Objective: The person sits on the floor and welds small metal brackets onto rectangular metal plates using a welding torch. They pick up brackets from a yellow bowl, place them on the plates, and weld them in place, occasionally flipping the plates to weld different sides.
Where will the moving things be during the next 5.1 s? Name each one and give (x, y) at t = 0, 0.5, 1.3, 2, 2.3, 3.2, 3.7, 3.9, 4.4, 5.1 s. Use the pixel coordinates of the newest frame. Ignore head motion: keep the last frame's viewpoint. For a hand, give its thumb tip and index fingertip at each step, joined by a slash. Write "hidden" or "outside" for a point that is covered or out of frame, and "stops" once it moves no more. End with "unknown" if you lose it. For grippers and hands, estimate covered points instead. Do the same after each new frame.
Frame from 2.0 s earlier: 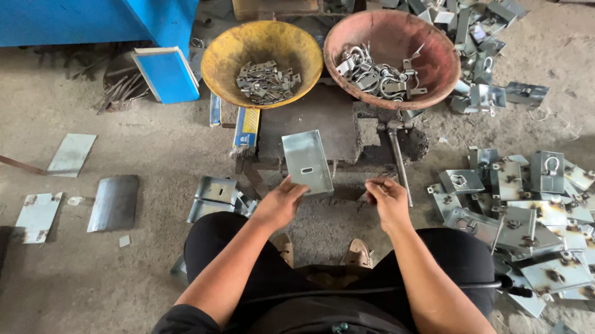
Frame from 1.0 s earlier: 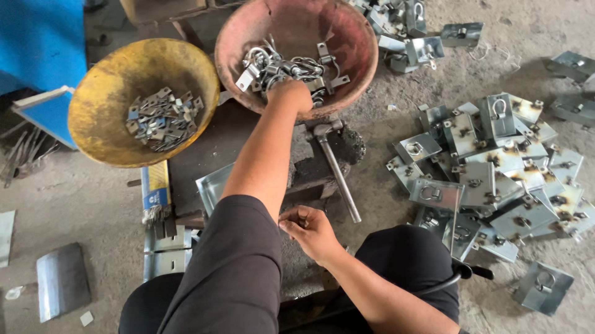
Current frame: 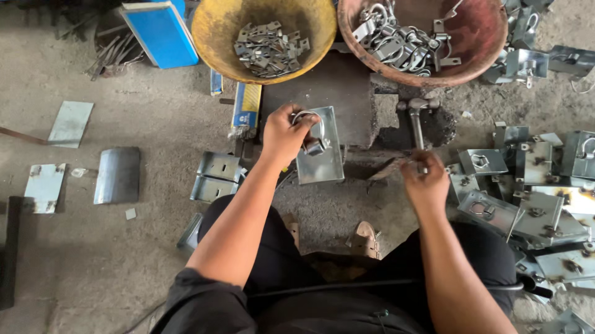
rectangular slotted metal plate: (320, 148) (320, 148) (320, 148) (322, 140) (319, 148) (328, 126) stops
metal latch with ring: (311, 133) (320, 129) (319, 126) (322, 124) (325, 132) (327, 117) stops
steel ball-peen hammer: (417, 130) (407, 133) (340, 178) (355, 166) (406, 139) (424, 154) stops
black welding torch with electrode: (533, 286) (533, 286) (533, 286) (533, 286) (533, 286) (534, 296) (535, 301) (557, 286) (459, 194) (404, 175)
left hand: (317, 119)/(311, 119) (325, 112)/(319, 112) (327, 110)/(324, 108) (315, 110)/(312, 103) (321, 115)/(318, 103) (326, 118)/(327, 115) (325, 113)/(321, 107) (321, 109)/(321, 104) (319, 112)/(319, 107) (319, 113)/(319, 109)
right hand: (406, 167)/(415, 159) (411, 166)/(423, 154) (364, 211)/(368, 199) (375, 199)/(376, 197) (418, 172)/(421, 174) (495, 211)/(508, 200) (518, 272)/(504, 270) (558, 259)/(558, 254) (453, 174)/(463, 166) (374, 181)/(396, 165)

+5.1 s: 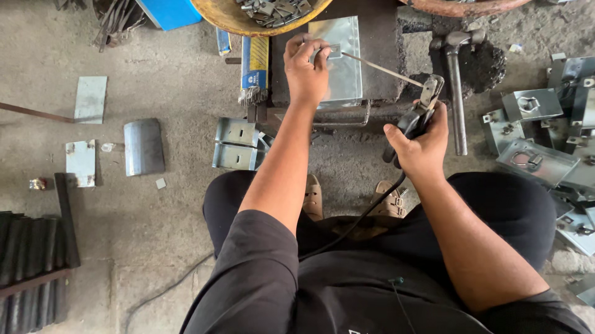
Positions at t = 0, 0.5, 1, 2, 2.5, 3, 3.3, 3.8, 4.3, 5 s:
rectangular slotted metal plate: (337, 60) (337, 60) (337, 60) (337, 60) (337, 60) (339, 81) (339, 70) (336, 78) (338, 72) (338, 72)
metal latch with ring: (333, 52) hidden hidden (329, 58) (329, 58) (337, 70) (343, 73) (336, 75) (328, 55) (328, 55)
black welding torch with electrode: (416, 117) (415, 115) (412, 113) (457, 120) (456, 137) (464, 144) (464, 148) (453, 118) (428, 84) (421, 72)
left hand: (327, 52)/(327, 47) (321, 53)/(323, 46) (321, 51)/(310, 40) (317, 45)/(301, 37) (359, 109)/(304, 85) (292, 116)/(339, 111) (305, 99)/(310, 84) (305, 118)/(307, 54) (273, 32)/(266, 15) outside
right hand: (389, 127)/(416, 106) (387, 125)/(414, 105) (385, 124)/(412, 104) (439, 108)/(460, 96) (442, 110)/(461, 106) (463, 110)/(476, 110) (465, 113)/(474, 110) (457, 104)/(470, 89) (425, 98)/(439, 79) (423, 92)/(435, 72)

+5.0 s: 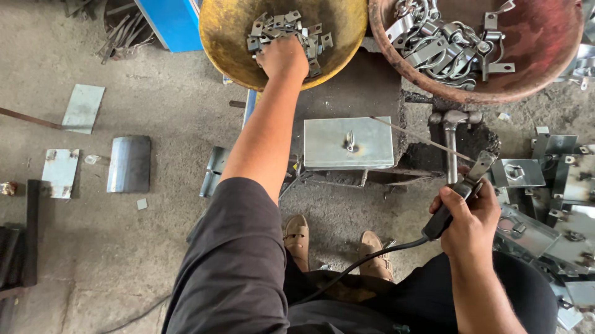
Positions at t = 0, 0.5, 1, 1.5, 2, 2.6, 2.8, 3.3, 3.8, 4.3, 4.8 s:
black welding torch with electrode: (457, 198) (454, 210) (439, 216) (442, 216) (441, 217) (439, 214) (446, 213) (377, 228) (374, 219) stops
small flat metal bracket: hidden (291, 83) (305, 192) (307, 207) (316, 209) (320, 206) (331, 212) hidden hidden hidden hidden
left hand: (293, 54)/(291, 47) (289, 80)/(282, 74) (304, 189)/(296, 192) (316, 202)/(310, 204) (328, 215)/(318, 210) (330, 220)/(326, 214) (331, 218)/(327, 211) (359, 231)/(356, 222) (364, 239)/(358, 228) (364, 237)/(368, 233) (366, 240)/(378, 229)
right hand: (446, 190)/(458, 170) (438, 204)/(454, 184) (422, 211)/(438, 195) (428, 210)/(440, 194) (424, 211)/(439, 196) (423, 211)/(437, 196) (432, 203)/(448, 192) (359, 258)/(386, 224) (355, 243)/(370, 212) (350, 239)/(368, 208) (352, 237)/(368, 206)

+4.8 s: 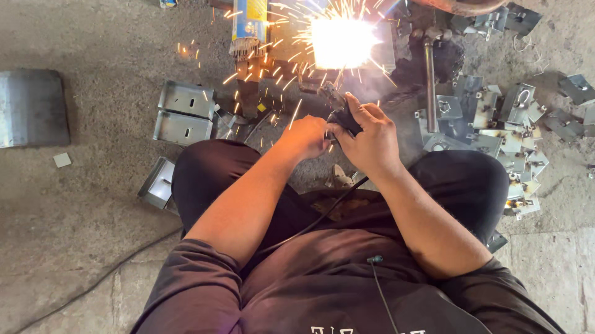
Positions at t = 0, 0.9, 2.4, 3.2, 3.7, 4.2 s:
black welding torch with electrode: (342, 113) (348, 112) (390, 118) stops
left hand: (327, 144)/(336, 133) (327, 144)/(330, 133) (301, 82)/(303, 91) (301, 85)/(303, 92) (302, 85)/(302, 91) (301, 87)/(300, 88)
right hand: (331, 127)/(348, 93) (336, 123)/(355, 90) (365, 137)/(399, 111) (363, 136)/(397, 107) stops

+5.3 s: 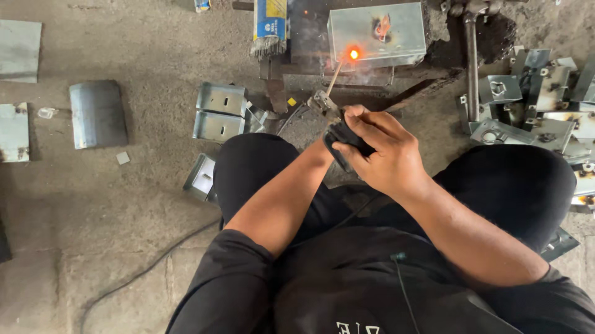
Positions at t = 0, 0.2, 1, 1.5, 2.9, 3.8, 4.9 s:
rectangular slotted metal plate: (377, 33) (377, 33) (377, 33) (377, 33) (377, 33) (362, 23) (368, 24)
metal latch with ring: (382, 28) (382, 28) (382, 28) (382, 28) (382, 28) (359, 20) (361, 19)
black welding torch with electrode: (341, 130) (339, 125) (337, 118) (337, 117) (508, 94) (512, 97) (489, 95)
small flat metal bracket: (346, 61) (346, 61) (346, 61) (346, 61) (346, 61) outside outside
left hand: (370, 105)/(377, 105) (367, 103)/(378, 99) (338, 121)/(349, 92) (335, 129)/(346, 104) (392, 122)/(400, 79) outside/(294, 6) (320, 59)/(301, 32)
right hand: (338, 145)/(349, 115) (333, 141)/(343, 109) (329, 135)/(338, 102) (330, 135)/(339, 101) (558, 74)/(520, 77) (546, 87)/(520, 87) (518, 81)/(503, 82)

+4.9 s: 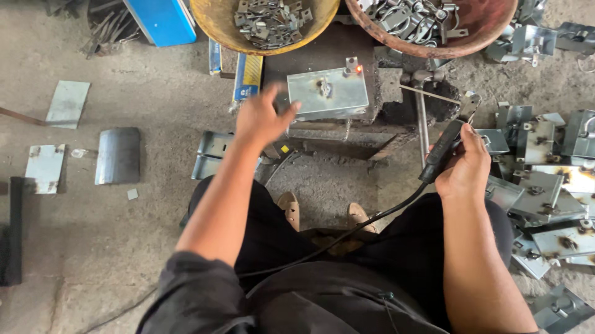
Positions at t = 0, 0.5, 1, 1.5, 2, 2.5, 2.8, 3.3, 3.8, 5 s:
black welding torch with electrode: (447, 141) (429, 141) (410, 139) (371, 141) (362, 146) (361, 145) (361, 144) (364, 143) (362, 144) (342, 161)
small flat metal bracket: hidden (319, 158) (306, 117) (306, 112) (304, 111) (305, 111) hidden hidden hidden (309, 110)
left hand: (298, 114)/(283, 94) (319, 159)/(321, 154) (303, 118)/(305, 114) (300, 115)/(302, 115) (300, 116)/(299, 129) (301, 116)/(301, 129) (302, 116)/(302, 126) (302, 123)/(302, 124) (304, 121)/(302, 127) (306, 115)/(312, 123)
right hand: (469, 128)/(459, 129) (444, 127)/(437, 121) (418, 131)/(416, 120) (353, 157)/(378, 123) (339, 163)/(367, 127) (336, 163)/(363, 129) (337, 161)/(364, 129) (342, 161)/(369, 126) (340, 161)/(366, 127) (330, 178)/(351, 144)

